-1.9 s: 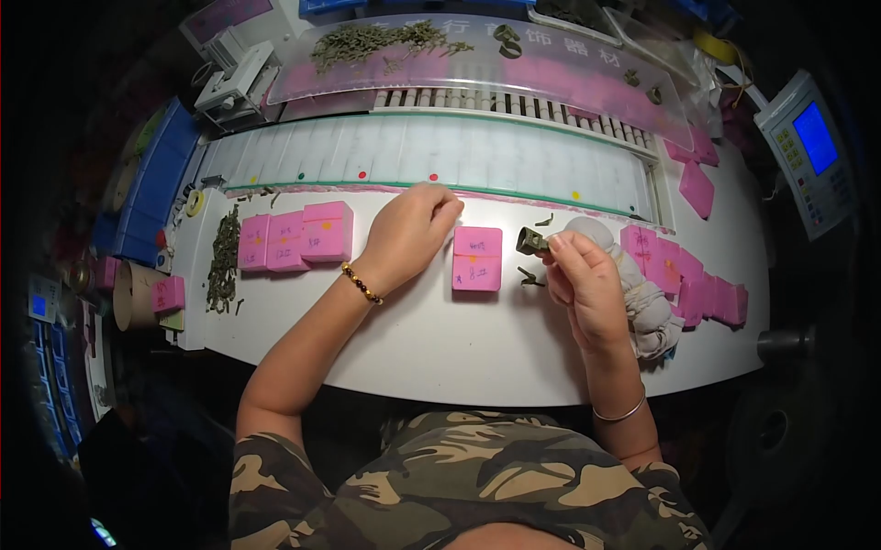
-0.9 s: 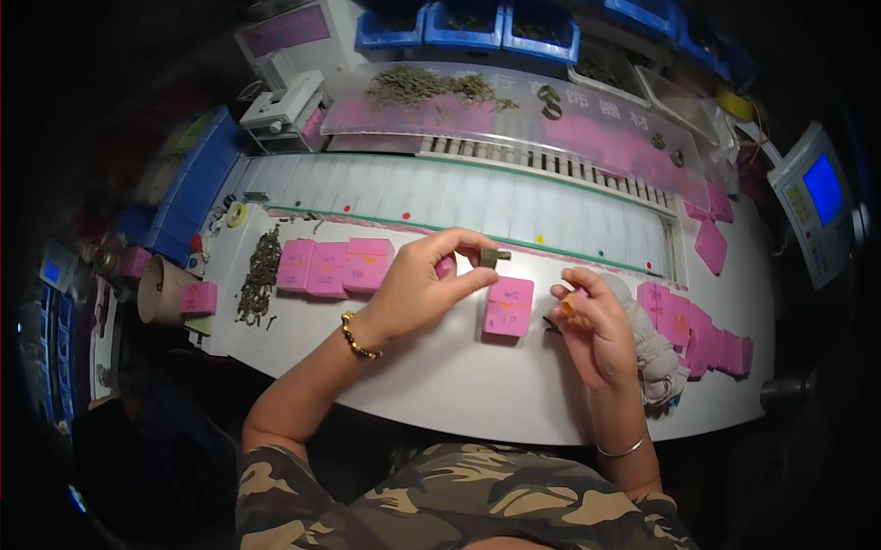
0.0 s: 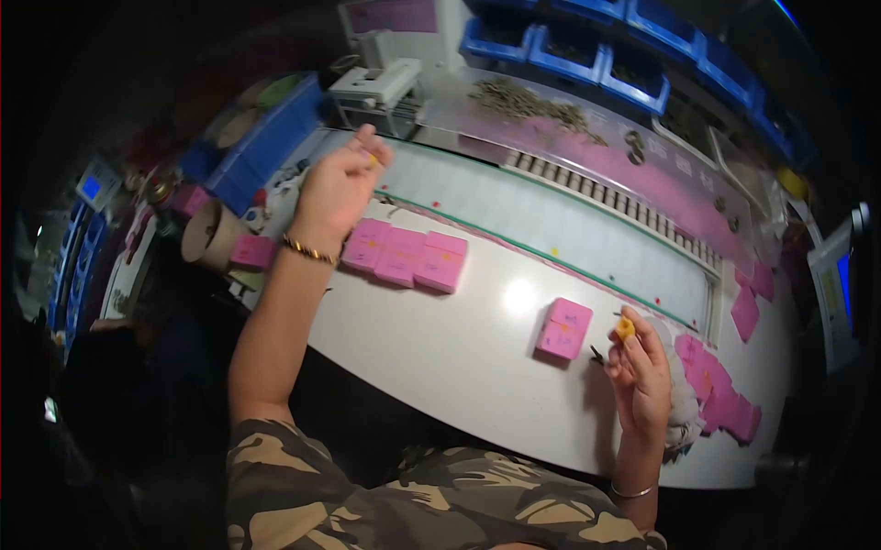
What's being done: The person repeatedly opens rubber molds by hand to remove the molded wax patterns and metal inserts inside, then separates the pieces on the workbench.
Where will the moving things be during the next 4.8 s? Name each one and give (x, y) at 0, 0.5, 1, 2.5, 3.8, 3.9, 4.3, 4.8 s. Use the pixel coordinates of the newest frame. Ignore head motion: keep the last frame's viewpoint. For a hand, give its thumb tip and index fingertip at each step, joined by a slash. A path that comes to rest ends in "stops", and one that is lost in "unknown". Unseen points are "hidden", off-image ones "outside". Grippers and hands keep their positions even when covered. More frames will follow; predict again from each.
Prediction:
pink rubber mold: (564, 330) (564, 330) (564, 330) (564, 330) (570, 333) (573, 335) (571, 354) (579, 356)
pink and yellow insert plug: (372, 159) (612, 346) (612, 403) (609, 356) (654, 337) (654, 339) (664, 352) (651, 342)
pink and yellow insert socket: (625, 327) (627, 374) (625, 419) (611, 364) (668, 322) (667, 324) (677, 337) (665, 328)
left hand: (365, 150)/(368, 128) (605, 354)/(614, 335) (602, 411)/(612, 386) (595, 382)/(623, 373) (556, 373)/(570, 309) (558, 371)/(573, 318) (550, 380)/(571, 352) (564, 364)/(569, 355)
right hand: (630, 336)/(622, 311) (631, 380)/(635, 362) (621, 430)/(635, 411) (586, 387)/(604, 341) (647, 347)/(663, 317) (644, 349)/(656, 316) (659, 362)/(676, 345) (647, 354)/(663, 338)

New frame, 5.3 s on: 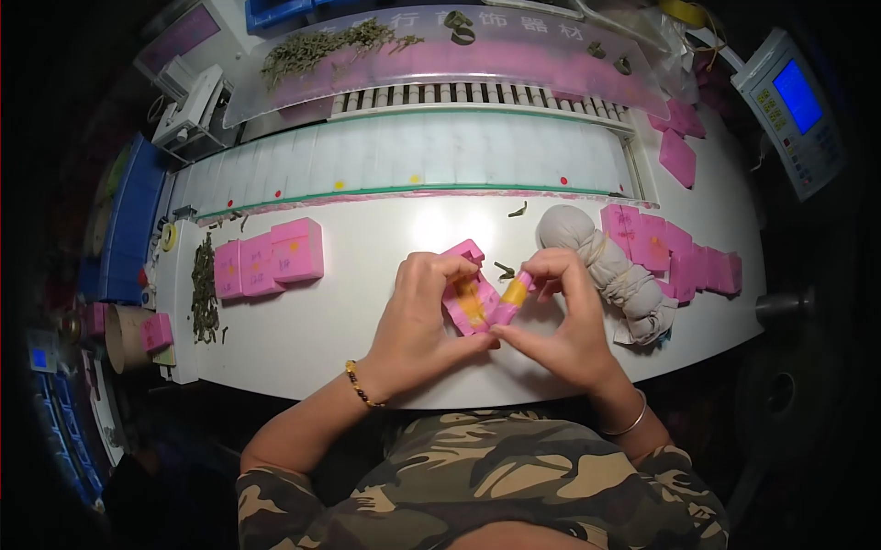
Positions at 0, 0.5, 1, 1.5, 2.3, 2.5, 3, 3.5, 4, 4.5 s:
pink rubber mold: (468, 290) (473, 292) (481, 297) (459, 287) (358, 172) (318, 139) (184, 179) stops
pink rubber mold: (297, 250) (297, 250) (297, 250) (297, 250) (297, 250) (297, 250) (297, 250) (468, 278) (476, 273) (483, 279)
pink and yellow insert socket: (520, 286) (502, 296) hidden hidden hidden hidden hidden hidden hidden hidden
left hand: (488, 335)/(472, 268) (481, 328)/(480, 289) (481, 347)/(501, 323) (451, 301)/(433, 265) (375, 191)/(347, 169) (337, 146)/(308, 134) (294, 278)/(288, 208) (471, 304)/(456, 248) (446, 281)/(441, 254) (452, 272)/(482, 252)
right hand: (501, 327)/(529, 269) (472, 327)/(502, 287) (472, 323)/(500, 278) (476, 304)/(477, 263) (491, 286)/(488, 251) (488, 305)/(482, 274) (499, 297)/(491, 272) (493, 297)/(490, 274) (501, 299)/(490, 280) (501, 329)/(492, 314)

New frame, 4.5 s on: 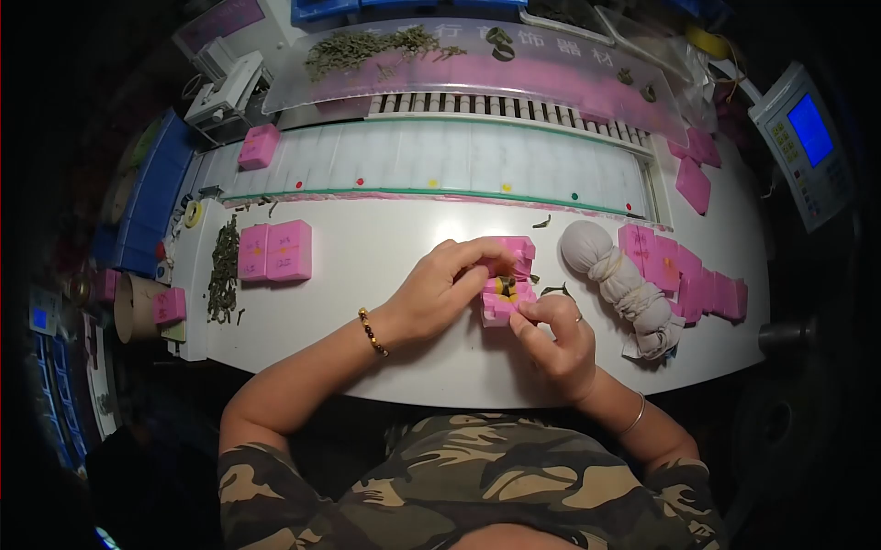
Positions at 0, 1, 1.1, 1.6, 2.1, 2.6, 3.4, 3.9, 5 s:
pink rubber mold: (508, 282) (505, 293) (505, 292) (507, 292) (508, 287) (512, 272) (518, 327) stops
white cloth powder bag: (621, 285) (621, 285) (621, 285) (621, 285) (631, 235) (583, 314) (600, 287) stops
dark green wax ring: (507, 287) (544, 292) (549, 276) (531, 221) (531, 221) (531, 221) (523, 228) (508, 250) (512, 243)
pink and yellow insert plug: (493, 287) (529, 293) (562, 277) (527, 235) (527, 235) (527, 235) (519, 241) (488, 256) hidden
pink and yellow insert socket: (524, 290) hidden hidden (537, 209) (537, 209) (537, 209) (535, 229) (533, 243) (539, 258)
left hand: (478, 273)/(509, 257) (501, 354)/(512, 252) (504, 352)/(512, 246) (504, 353)/(513, 244) (506, 344)/(516, 235) (496, 344)/(521, 246) (513, 307)/(514, 260) (495, 268)/(500, 230) (499, 236)/(512, 248)
right hand: (520, 332)/(514, 316) (519, 298)/(539, 237) (543, 289)/(554, 236) (549, 252)/(555, 196) (630, 248)/(626, 193) (523, 334)/(491, 311) (536, 236)/(520, 216) (526, 291)/(533, 219) (529, 272)/(542, 253)

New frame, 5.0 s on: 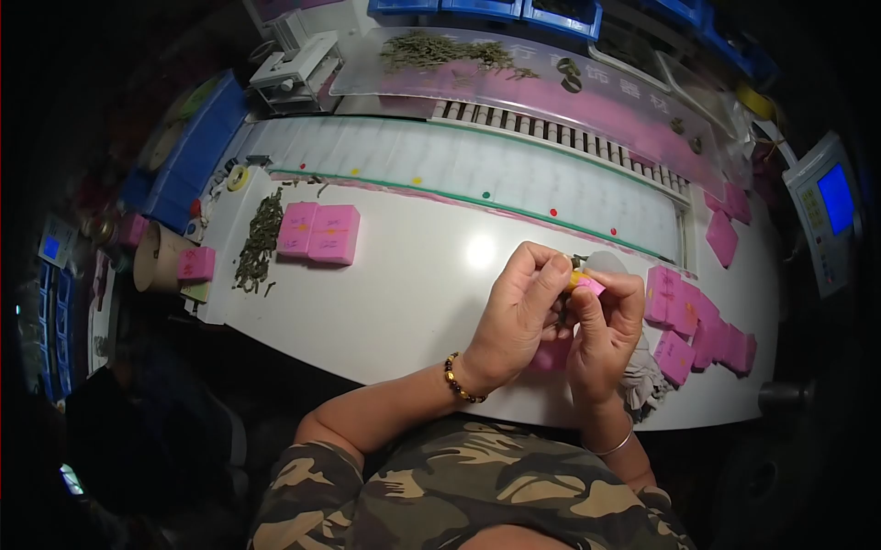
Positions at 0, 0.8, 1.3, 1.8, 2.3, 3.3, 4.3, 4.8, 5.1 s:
dark green wax ring: (571, 265) (567, 290) (582, 325) (463, 249) hidden hidden hidden hidden hidden
pink and yellow insert plug: hidden (521, 297) (508, 312) (418, 273) (468, 283) (562, 302) (564, 307) (607, 272) (614, 293)
pink and yellow insert socket: (585, 283) hidden hidden hidden (567, 272) (581, 307) (579, 301) (618, 253) (621, 273)
left hand: (557, 257)/(563, 270) (562, 311)/(557, 278) (544, 323)/(548, 326) (466, 269)/(468, 238) (149, 144)/(158, 145) (550, 311)/(554, 285) (557, 322)/(570, 292) (551, 306)/(563, 267) (532, 309)/(539, 273)
right hand: (575, 295)/(589, 279) (581, 273)/(569, 290) (598, 292)/(587, 315) (534, 274)/(526, 280) (572, 283)/(563, 249) (579, 326)/(591, 299) (576, 320)/(582, 280) (596, 281)/(613, 234) (600, 305)/(617, 263)

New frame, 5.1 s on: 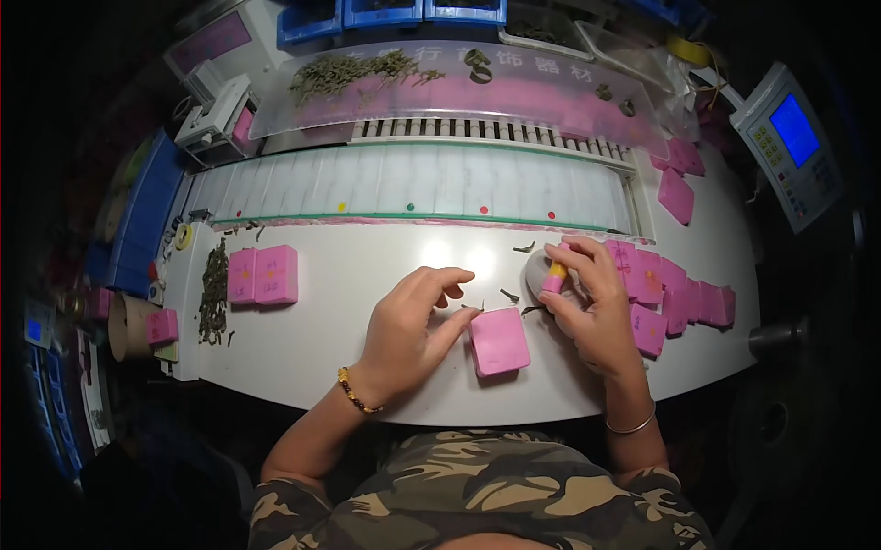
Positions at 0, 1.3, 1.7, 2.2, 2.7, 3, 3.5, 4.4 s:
pink rubber mold: (498, 342) (498, 341) (494, 332) (469, 308) (472, 307) (474, 301) (482, 306) (464, 299)
pink and yellow insert plug: (552, 283) (546, 282) (547, 295) (480, 364) (503, 327) (480, 324) hidden hidden
pink and yellow insert socket: (560, 258) (556, 261) (559, 269) (487, 338) (519, 303) (490, 307) hidden hidden
left hand: (469, 315)/(467, 279) (472, 362)/(471, 332) (485, 375)/(479, 333) (447, 320)/(449, 301) (476, 344)/(458, 310) (466, 343)/(460, 314) (475, 355)/(485, 334) (437, 291)/(421, 248)
right hand: (545, 296)/(553, 250) (546, 296)/(558, 265) (539, 310)/(559, 257) (481, 372)/(490, 316) (494, 342)/(526, 285) (463, 331)/(493, 288) (465, 334)/(497, 298) (483, 305)/(494, 274)

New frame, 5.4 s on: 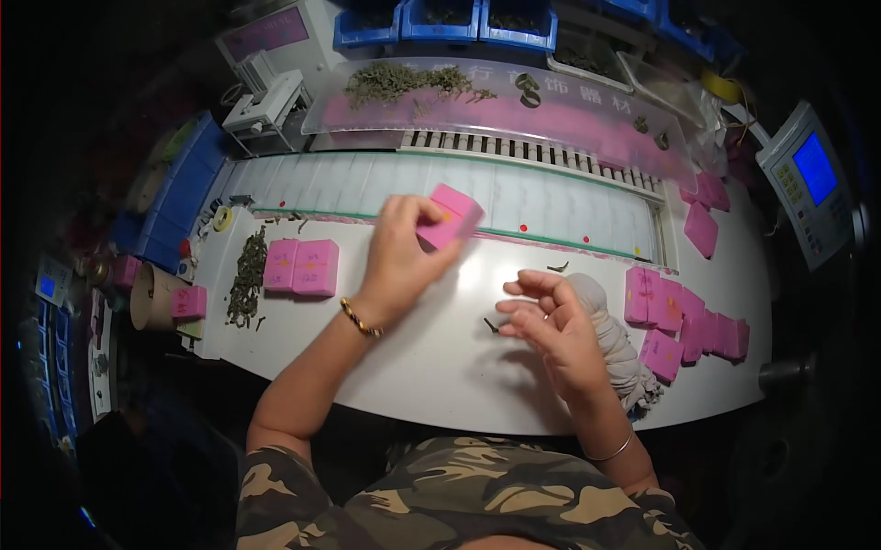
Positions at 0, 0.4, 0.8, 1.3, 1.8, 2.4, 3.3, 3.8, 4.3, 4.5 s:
pink rubber mold: (449, 219) (375, 158) (335, 164) (335, 164) (335, 164) (335, 164) (335, 164) (335, 164) hidden hidden
pink rubber mold: (315, 267) (315, 267) (316, 267) (499, 311) (497, 305) (499, 322) (496, 320) (498, 322) (486, 324) (489, 329)
white cloth powder bag: (614, 344) (614, 344) (614, 344) (614, 344) (614, 344) (614, 344) (614, 344) (614, 344) (585, 328) (568, 323)
pink insert with green wax ring: hidden hidden hidden hidden (500, 304) (493, 320) (531, 294) (531, 269) stops
left hand: (454, 245)/(432, 218) (387, 172)/(359, 156) (304, 306)/(312, 243) (496, 334)/(496, 292) (477, 313)/(484, 287) (494, 359)/(515, 294) (498, 369)/(503, 279) (497, 369)/(503, 276) (494, 365)/(505, 273) (494, 361)/(504, 276)
right hand: (514, 311)/(520, 277) (506, 340)/(507, 308) (515, 324)/(517, 285) (518, 329)/(516, 310) (516, 331)/(511, 315) (519, 394)/(504, 379) (524, 315)/(535, 285) (564, 319)/(581, 251) (524, 337)/(501, 298) (516, 336)/(485, 302)

